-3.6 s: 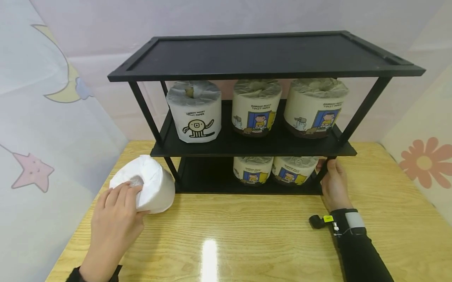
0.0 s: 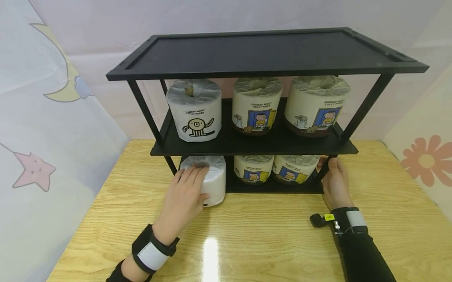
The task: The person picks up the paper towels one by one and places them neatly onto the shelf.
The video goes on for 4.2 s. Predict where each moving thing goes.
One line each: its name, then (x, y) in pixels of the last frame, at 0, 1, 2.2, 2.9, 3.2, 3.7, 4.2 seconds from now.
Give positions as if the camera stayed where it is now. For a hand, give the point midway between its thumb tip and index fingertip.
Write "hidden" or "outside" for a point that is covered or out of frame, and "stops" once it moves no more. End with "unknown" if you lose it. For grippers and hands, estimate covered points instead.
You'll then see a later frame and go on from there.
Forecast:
white-wrapped toilet paper roll: (204, 179) (207, 170) (207, 165) stops
left hand: (212, 183) (216, 171) (216, 166) (209, 166) (208, 166) (212, 165) (214, 165)

